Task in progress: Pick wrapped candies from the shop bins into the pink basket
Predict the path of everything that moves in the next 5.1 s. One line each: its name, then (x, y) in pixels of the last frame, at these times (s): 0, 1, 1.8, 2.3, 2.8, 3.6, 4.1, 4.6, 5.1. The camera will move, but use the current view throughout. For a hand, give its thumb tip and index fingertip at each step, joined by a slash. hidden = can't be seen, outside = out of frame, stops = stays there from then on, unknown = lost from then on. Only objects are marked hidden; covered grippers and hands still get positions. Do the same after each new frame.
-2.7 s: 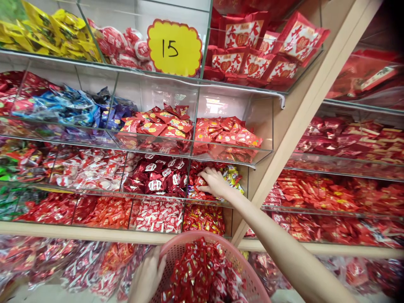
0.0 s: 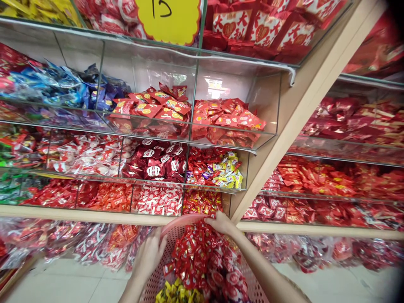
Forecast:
handful of red wrapped candies: (207, 222) (210, 219) (211, 219) (209, 221) (200, 226) hidden hidden hidden hidden
right hand: (206, 220)/(210, 223) (206, 220)/(211, 219) (208, 222)/(213, 217) (206, 223)/(208, 219) (197, 225)/(198, 220) (208, 220)/(208, 223) (208, 222)/(206, 221) (205, 220)/(203, 219) (211, 213)/(210, 215)

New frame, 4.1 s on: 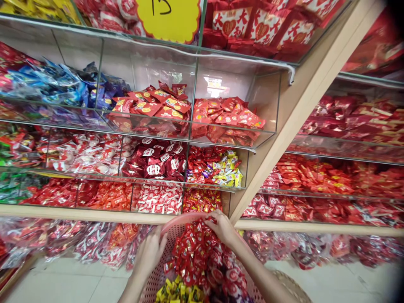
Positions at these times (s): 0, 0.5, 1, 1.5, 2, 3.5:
pink plastic basket: (201, 273) (201, 273) (201, 274) (202, 275) (202, 275) (202, 262)
right hand: (208, 220)/(206, 219) (205, 218)/(203, 217) (210, 212)/(209, 214) (205, 232)/(202, 221) (195, 240)/(186, 234) (205, 163)/(201, 160)

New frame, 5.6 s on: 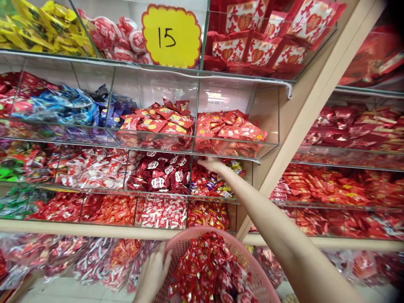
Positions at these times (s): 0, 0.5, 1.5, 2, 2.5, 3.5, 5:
pink plastic basket: (210, 282) (210, 282) outside outside stops
handful of red wrapped candies: hidden (208, 168) (227, 268) (216, 263) hidden hidden hidden
left hand: (167, 251)/(168, 242) (168, 250)/(169, 242) (170, 251)/(168, 243) (191, 258)/(192, 241) (209, 285)/(211, 268) (209, 247)/(207, 231) (205, 251)/(201, 261)

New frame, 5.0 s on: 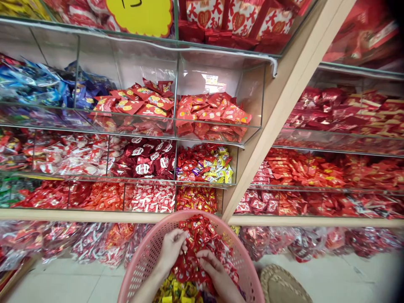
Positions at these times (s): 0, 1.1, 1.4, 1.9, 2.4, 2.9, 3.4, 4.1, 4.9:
left hand: (190, 232)/(187, 240) (190, 235)/(187, 234) (190, 237)/(188, 238) (192, 240)/(190, 243) (192, 241)/(190, 244) (196, 241)/(191, 243) (196, 240)/(192, 243) (190, 243)/(191, 243) (191, 242)/(190, 243)
right hand: (201, 259)/(199, 259) (208, 244)/(207, 241) (205, 227)/(204, 225) (199, 229)/(197, 225) (203, 228)/(202, 224) (205, 229)/(204, 225) (206, 222)/(206, 218) (195, 216)/(192, 216) unknown

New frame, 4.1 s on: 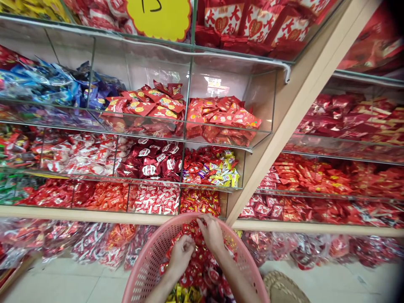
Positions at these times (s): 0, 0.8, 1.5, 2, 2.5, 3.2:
left hand: (194, 247)/(194, 246) (195, 245)/(194, 247) (195, 245)/(194, 247) (195, 245)/(195, 247) (195, 245)/(195, 247) (180, 228)/(180, 228)

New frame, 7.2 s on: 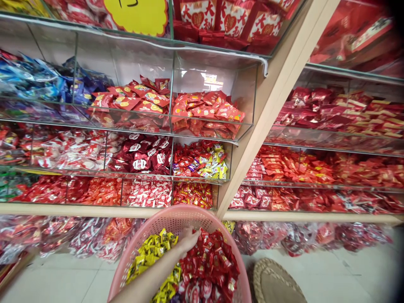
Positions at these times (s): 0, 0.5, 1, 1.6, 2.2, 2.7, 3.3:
pink plastic basket: hidden (177, 262) (177, 262) (177, 262) (178, 254) stops
left hand: (201, 231)/(197, 229) (205, 238)/(196, 231) (206, 240)/(198, 232) unknown

